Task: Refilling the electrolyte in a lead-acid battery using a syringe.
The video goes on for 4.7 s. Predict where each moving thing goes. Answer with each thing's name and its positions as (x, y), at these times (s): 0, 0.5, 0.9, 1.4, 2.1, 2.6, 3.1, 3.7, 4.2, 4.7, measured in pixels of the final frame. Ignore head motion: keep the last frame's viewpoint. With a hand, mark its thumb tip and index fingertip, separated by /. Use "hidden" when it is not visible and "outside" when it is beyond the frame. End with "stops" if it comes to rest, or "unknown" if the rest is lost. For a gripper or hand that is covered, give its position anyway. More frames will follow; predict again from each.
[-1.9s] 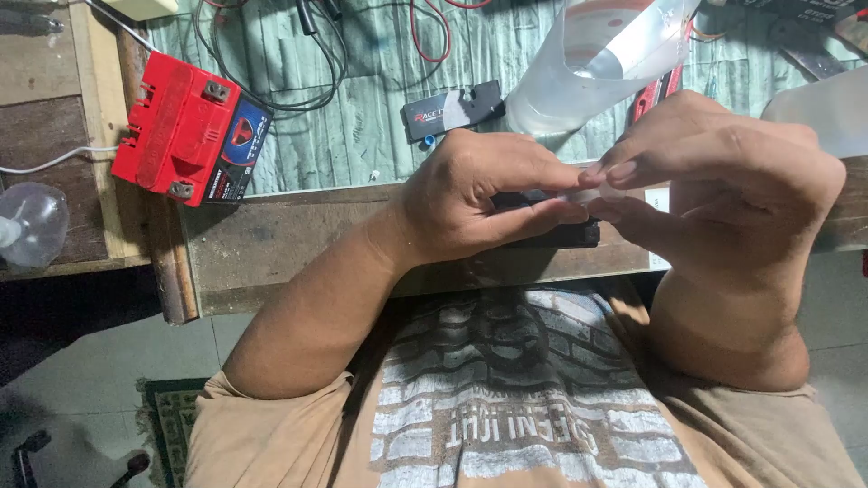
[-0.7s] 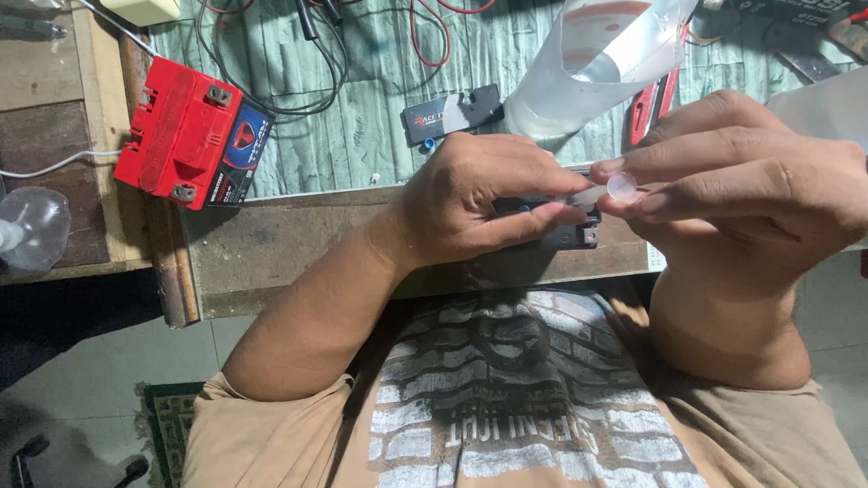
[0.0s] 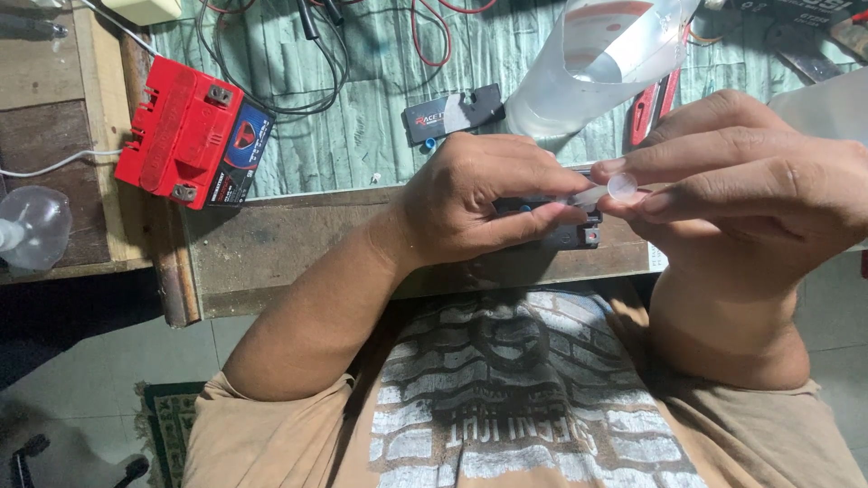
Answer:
clear plastic syringe: (599, 194) (600, 193) (589, 200) (590, 203) (708, 48) outside outside outside outside outside
left hand: (568, 212)/(589, 187) (567, 210)/(588, 185) (575, 229)/(599, 178) (469, 110)/(536, 113) (447, 84)/(525, 76) (460, 94)/(501, 25) (473, 89)/outside (479, 85)/outside (483, 86)/outside (485, 91)/(491, 5)
right hand: (611, 206)/(639, 198) (605, 195)/(645, 202) (598, 196)/(638, 175) (573, 207)/(545, 209) outside outside outside outside outside outside

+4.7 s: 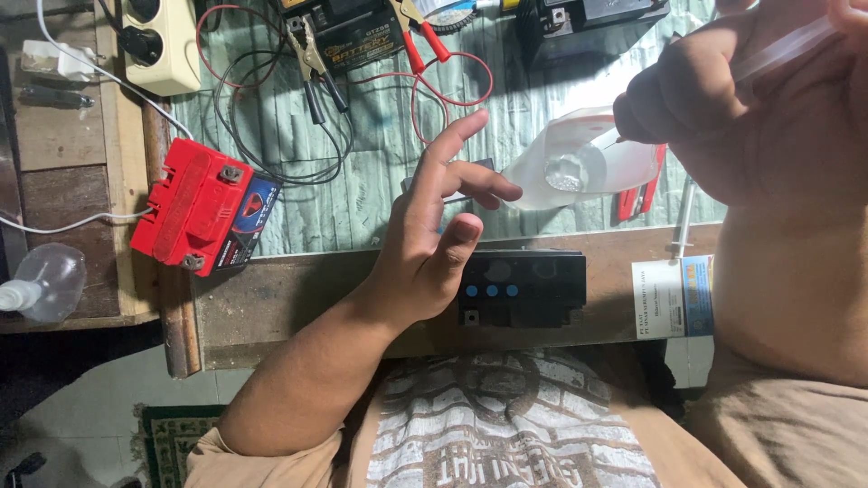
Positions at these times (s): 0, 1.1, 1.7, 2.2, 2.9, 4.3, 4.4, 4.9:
clear plastic syringe: (750, 68) (744, 64) (739, 65) hidden hidden (591, 303) (586, 300) (554, 298)
left hand: (466, 227)/(480, 120) (474, 227)/(486, 122) (477, 228)/(484, 123) (475, 229)/(483, 122) (475, 229)/(483, 122) (497, 234)/(527, 185) (495, 233)/(526, 184) (458, 267)/(525, 184)
right hand: (830, 8)/(765, 98) (837, 22)/(741, 97) (792, 24)/(735, 104) (762, 32)/(729, 108) (746, 44)/(731, 102) (594, 314)/(622, 305) (588, 306)/(613, 302) (561, 306)/(576, 301)

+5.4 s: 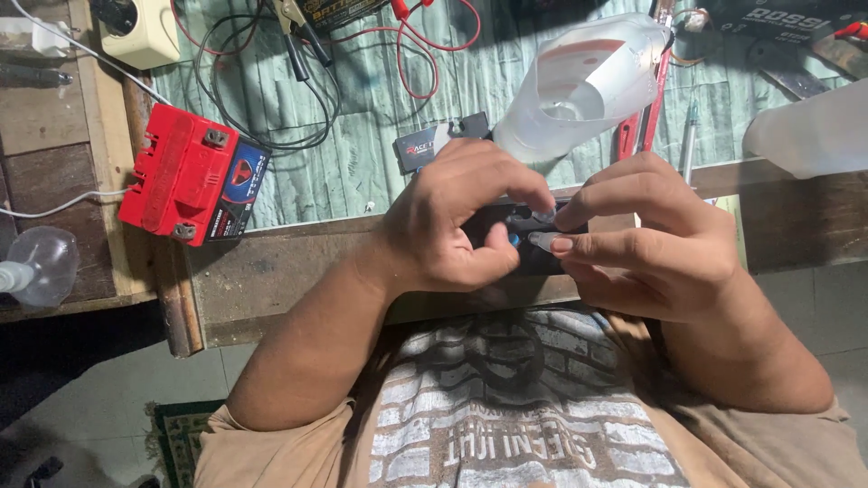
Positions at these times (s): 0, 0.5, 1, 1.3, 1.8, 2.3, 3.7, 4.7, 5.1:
clear plastic syringe: (545, 240) (545, 238) (546, 234) (549, 235) (558, 235) (560, 235) (551, 236) (566, 230) (565, 231)
left hand: (496, 229)/(542, 208) (544, 248)/(566, 234) (553, 252)/(566, 231) (554, 253)/(565, 233) (547, 247)/(559, 229) (551, 255)/(565, 232) (544, 259)/(567, 223) (560, 259)/(559, 248) (557, 263)/(563, 245)
right hand: (562, 254)/(558, 241) (558, 256)/(559, 243) (569, 251)/(559, 226) (567, 246)/(569, 230) (585, 250)/(598, 231) (587, 255)/(610, 229) (543, 257)/(567, 233) (552, 241)/(553, 221) (554, 245)/(556, 227)

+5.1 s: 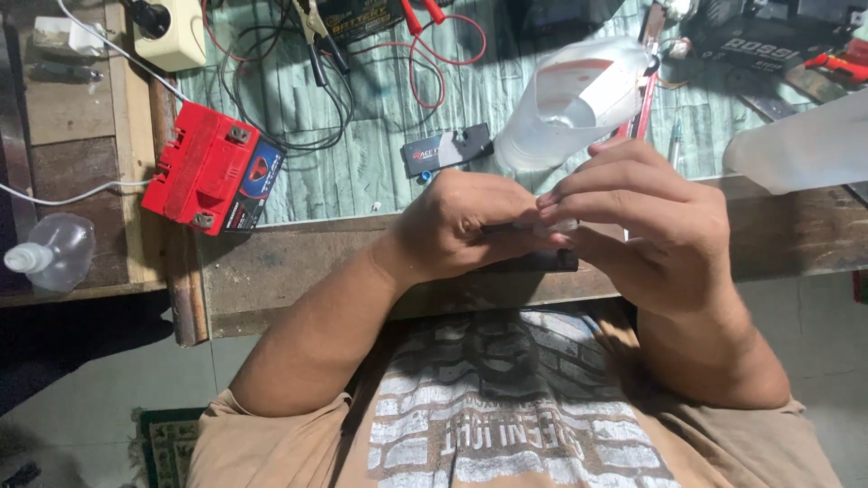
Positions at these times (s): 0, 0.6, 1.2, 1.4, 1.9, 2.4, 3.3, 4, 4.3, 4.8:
left hand: (553, 253)/(558, 237) (553, 231)/(555, 241) (555, 235)/(565, 241) (547, 235)/(562, 240) (547, 236)/(568, 227) (546, 236)/(566, 227) (552, 236)/(568, 241) (547, 235)/(565, 227) (545, 244)/(556, 229) (551, 245)/(558, 215)
right hand: (550, 236)/(552, 220) (553, 228)/(540, 216) (544, 217)/(540, 220) (546, 218)/(544, 218) (553, 215)/(548, 213) (555, 213)/(548, 208) (550, 221)/(541, 211) (563, 219)/(553, 205) (579, 243)/(586, 185) (558, 170)/(588, 34)

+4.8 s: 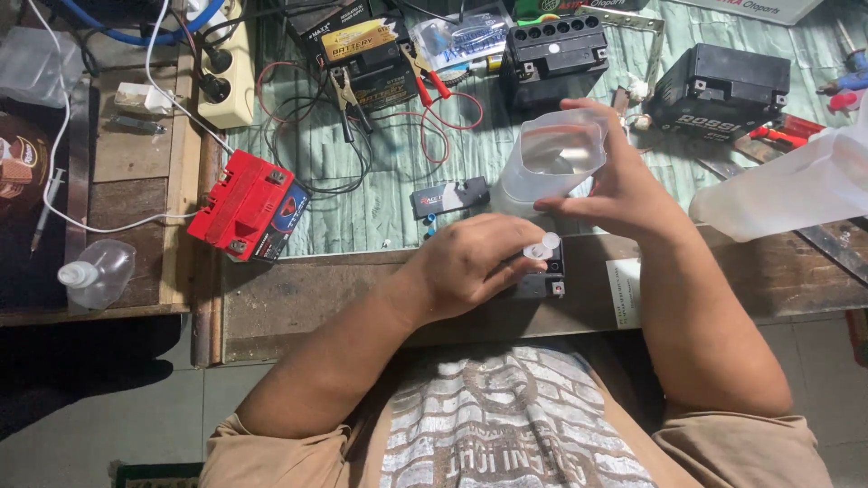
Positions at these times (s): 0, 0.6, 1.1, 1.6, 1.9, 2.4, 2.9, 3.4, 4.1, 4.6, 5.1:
clear plastic syringe: (541, 249) (544, 232) (545, 192) (545, 197) (545, 194) (541, 195) (538, 190) (537, 190) hidden hidden (545, 197)
black battery with blue cell caps: (519, 272) (520, 261) (524, 231) stops
cut-open translucent bottle with red label: (551, 163) (574, 135) (583, 130) (594, 100) stops
left hand: (537, 266)/(543, 244) (542, 253)/(544, 223) (545, 219)/(550, 192) (543, 217)/(550, 199) (541, 211)/(553, 199) (538, 216)/(550, 178) (539, 209)/(550, 190) (539, 208)/(551, 186) (540, 207)/(532, 214) (541, 212)/(548, 196) (541, 206)/(546, 204)
right hand: (544, 211)/(562, 106) (560, 171)/(595, 97) (566, 165)/(602, 84) (747, 136)/(764, 119) (559, 207)/(544, 165) (553, 193)/(547, 186) (550, 197)/(537, 189) (564, 202)/(541, 161) (544, 201)/(530, 194) (542, 195)/(535, 197) (551, 191)/(541, 185)

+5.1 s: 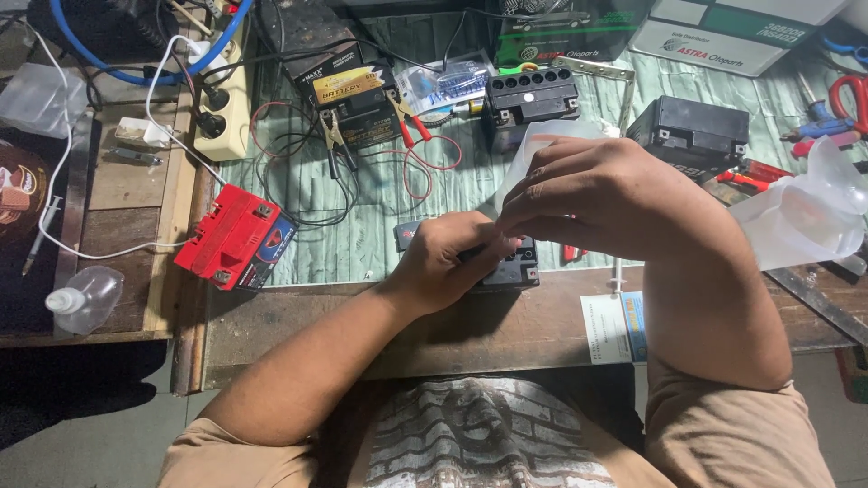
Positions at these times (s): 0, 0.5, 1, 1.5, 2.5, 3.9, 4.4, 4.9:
right hand: (509, 238)/(501, 231) (511, 237)/(505, 226) (511, 240)/(505, 226) (518, 234)/(511, 224) (523, 244)/(520, 233) (519, 240)/(514, 231) (512, 236)/(511, 228) (503, 237)/(547, 222)

